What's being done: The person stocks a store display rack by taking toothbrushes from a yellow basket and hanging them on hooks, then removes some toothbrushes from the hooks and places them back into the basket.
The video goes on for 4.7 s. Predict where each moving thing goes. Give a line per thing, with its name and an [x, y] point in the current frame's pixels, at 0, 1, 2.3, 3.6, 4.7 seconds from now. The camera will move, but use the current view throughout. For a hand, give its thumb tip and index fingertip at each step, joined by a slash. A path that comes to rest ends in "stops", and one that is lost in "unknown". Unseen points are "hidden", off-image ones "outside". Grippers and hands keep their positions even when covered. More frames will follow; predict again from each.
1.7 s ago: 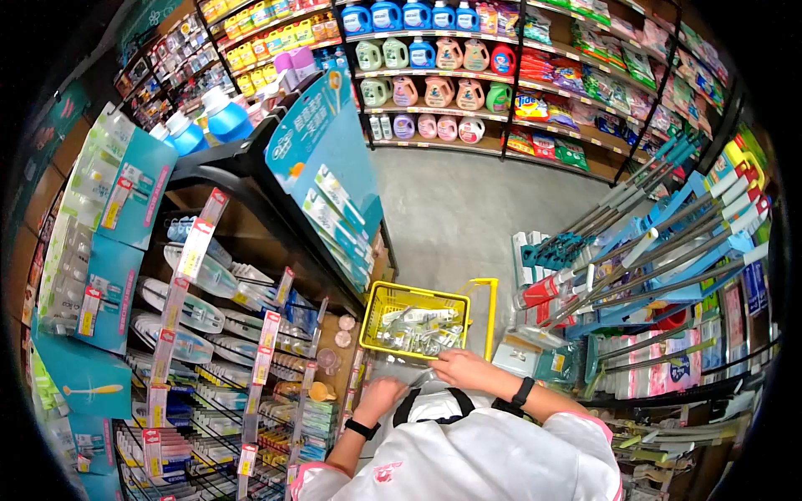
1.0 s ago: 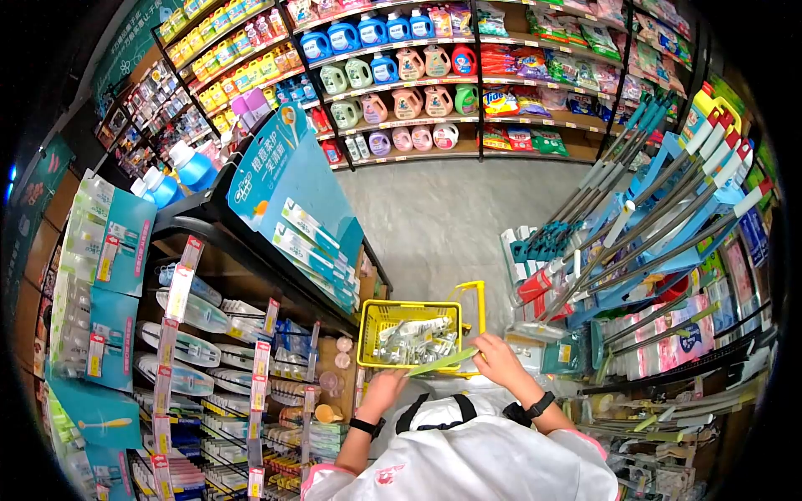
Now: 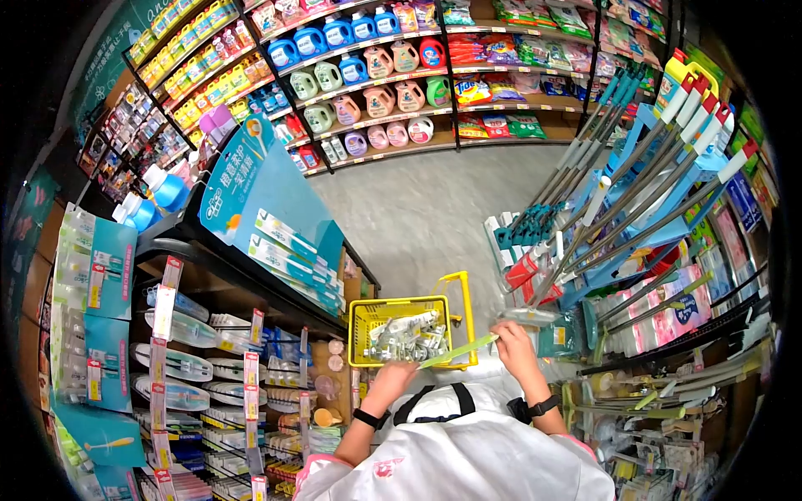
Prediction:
green, white and teal toothbrush pack: [457, 351] [447, 366] [379, 346] [364, 336] hidden
left hand: [416, 374]/[417, 366] [405, 384]/[405, 384] [357, 352]/[356, 344] [363, 353]/[363, 343] [367, 380]/[367, 377]
right hand: [500, 341]/[495, 331] [487, 354]/[482, 347] [396, 342]/[396, 342] [366, 348]/[367, 348] [505, 336]/[506, 338]

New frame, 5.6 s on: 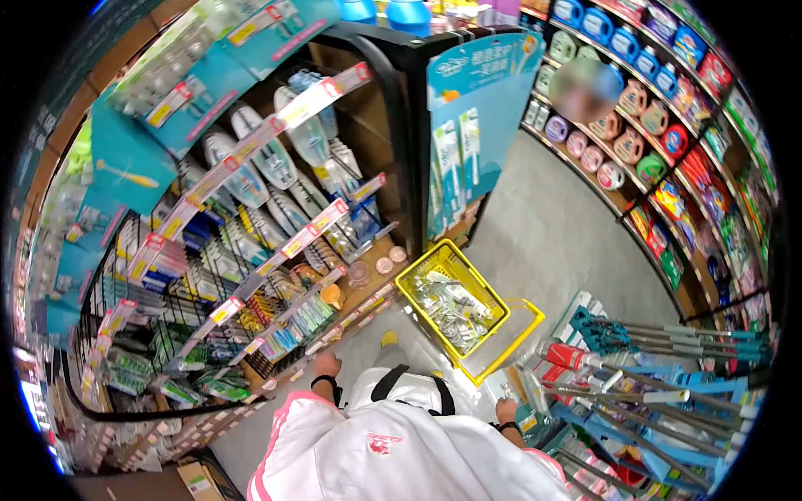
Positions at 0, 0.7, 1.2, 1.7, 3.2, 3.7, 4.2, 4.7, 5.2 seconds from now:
light blue and white toothbrush pack: hidden hidden hidden hidden hidden hidden [339, 278] [352, 290] [409, 316]
left hand: [342, 359]/[334, 361] [292, 332]/[293, 344] [308, 280]/[308, 281] [305, 263]/[307, 264] [324, 277]/[325, 268] [316, 282]/[319, 271] [327, 300]/[332, 292] [333, 316]/[343, 312] [376, 327]/[384, 325]
right hand: [501, 398]/[502, 404] [440, 333]/[448, 339] [336, 259]/[339, 244] [277, 234]/[296, 209] [295, 243]/[310, 226] [303, 260]/[318, 239] [312, 283]/[334, 261] [340, 292]/[361, 278] [442, 321]/[444, 315]

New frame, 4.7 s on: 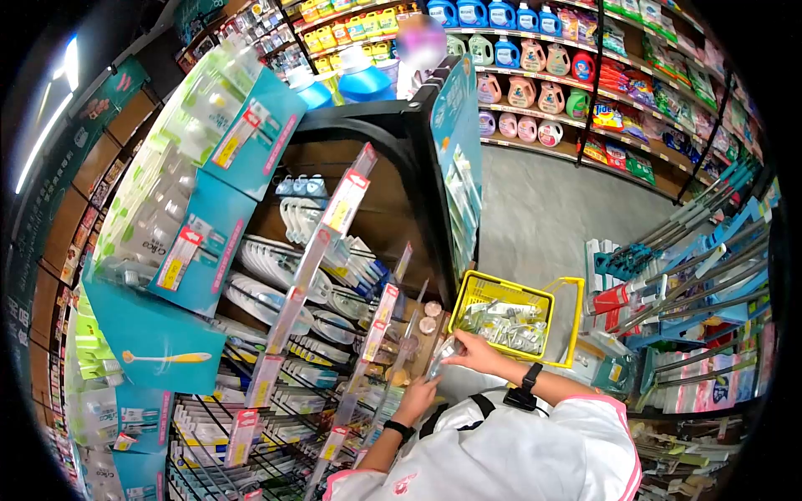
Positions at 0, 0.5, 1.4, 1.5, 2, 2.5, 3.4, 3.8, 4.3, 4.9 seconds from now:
light blue and white toothbrush pack: [441, 357] [503, 346] [574, 341] [573, 340] [539, 320] [516, 305] [499, 306] hidden hidden hidden
left hand: [433, 389]/[439, 380] [480, 374]/[484, 368] [549, 354]/[547, 354] [546, 353]/[545, 353] [512, 327]/[514, 327] [505, 321]/[510, 306] [488, 329]/[493, 324] [457, 333]/[457, 333] [459, 389]/[455, 388] [455, 428]/[451, 429]
right hand: [445, 363]/[453, 340] [538, 330]/[535, 325] [609, 342]/[608, 336] [606, 339]/[605, 334] [572, 325]/[568, 322] [531, 320]/[527, 317] [512, 333]/[512, 331] [554, 350]/[554, 351] [577, 373]/[579, 374] [582, 380]/[585, 379]

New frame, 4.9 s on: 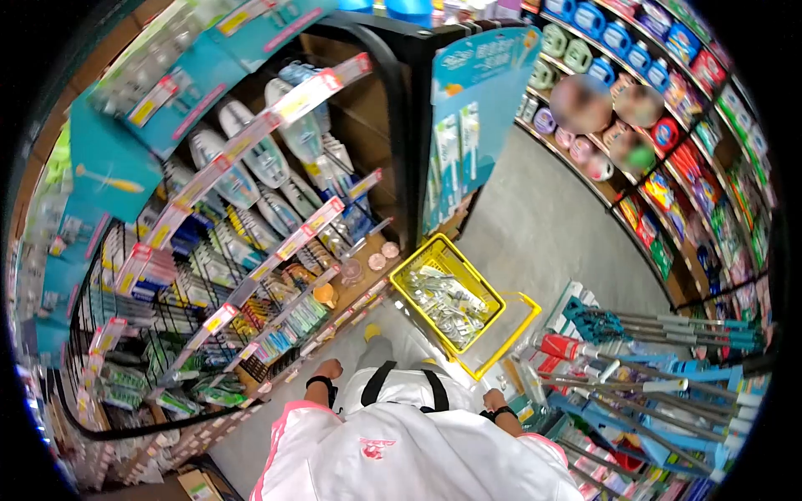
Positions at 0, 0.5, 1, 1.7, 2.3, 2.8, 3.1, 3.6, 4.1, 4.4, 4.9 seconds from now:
yellow and white toothbrush pack: hidden hidden [141, 267] [144, 266] [143, 283] [150, 310] [164, 327] [170, 333] [179, 322] [201, 341] [272, 421]
left hand: [341, 369]/[339, 367] [302, 349]/[301, 341] [173, 300]/[164, 288] [162, 292]/[148, 282] [157, 312]/[148, 303] [158, 328]/[154, 321] [167, 335]/[162, 325] [169, 321]/[165, 315] [181, 309]/[179, 304] [199, 321]/[198, 316] [250, 399]/[250, 393]
right hand: [483, 400]/[487, 401] [407, 319]/[413, 322] [203, 293]/[220, 295] [164, 282]/[161, 266] [163, 307]/[164, 292] [172, 326]/[174, 315] [177, 323]/[173, 314] [180, 319]/[166, 309] [184, 349]/[167, 326] [211, 372]/[198, 351] [312, 446]/[307, 450]

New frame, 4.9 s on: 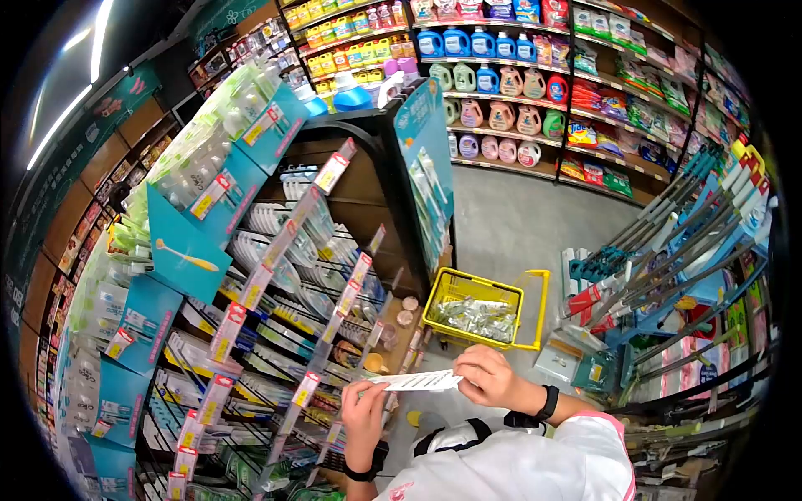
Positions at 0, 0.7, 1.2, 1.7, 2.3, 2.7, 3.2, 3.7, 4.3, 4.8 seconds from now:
yellow and white toothbrush pack: [417, 381] [530, 395] [537, 387] [484, 350] [442, 328] [452, 300] [484, 288] [493, 324] [495, 317] [484, 308]
left hand: [383, 395]/[383, 385] [521, 401]/[524, 393] [524, 393]/[527, 387] [461, 347]/[463, 340] [415, 314]/[414, 309] [431, 283]/[431, 279] [484, 269]/[480, 268] [487, 313]/[482, 311] [481, 328]/[476, 330] [461, 328]/[456, 330]
right hand: [459, 378]/[460, 370] [580, 411]/[586, 406] [582, 405]/[589, 391] [523, 369]/[526, 351] [472, 333]/[473, 322] [486, 294]/[484, 287] [517, 279]/[515, 269] [517, 307]/[511, 305] [510, 312]/[512, 309] [504, 319]/[503, 320]

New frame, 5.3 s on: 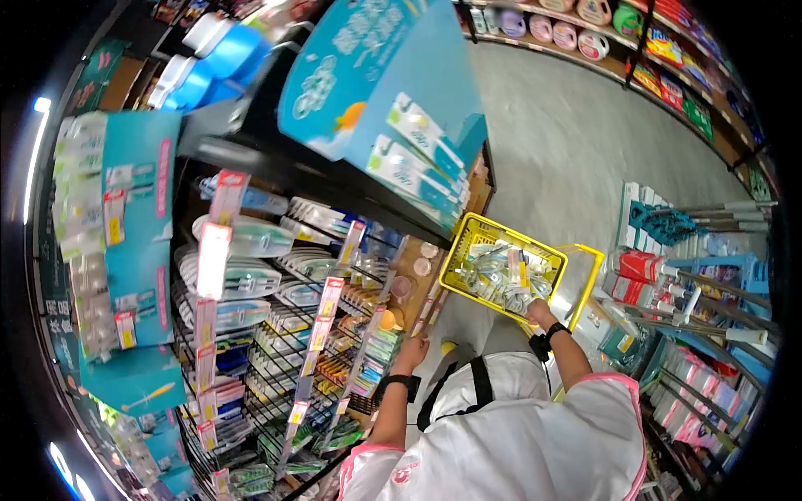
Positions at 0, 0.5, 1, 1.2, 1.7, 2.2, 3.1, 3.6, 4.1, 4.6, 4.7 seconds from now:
oval twin toothbrush pack: hidden hidden hidden [232, 291] [235, 274] [235, 296] [249, 333] [257, 331] [250, 321] [339, 344] [362, 342]
left hand: [428, 342]/[426, 336] [376, 382]/[372, 370] [279, 376]/[267, 357] [254, 359]/[242, 339] [259, 299]/[248, 280] [259, 331]/[241, 308] [273, 375]/[262, 346] [280, 374]/[269, 341] [285, 373]/[264, 339] [316, 358]/[322, 345] [334, 354]/[338, 344]
right hand: [528, 306]/[526, 308] [444, 314]/[445, 316] [299, 331]/[302, 325] [265, 323]/[267, 306] [244, 309]/[233, 264] [246, 320]/[239, 273] [269, 353]/[247, 309] [274, 361]/[254, 311] [285, 345]/[249, 302] [385, 344]/[346, 319] [406, 344]/[373, 316]

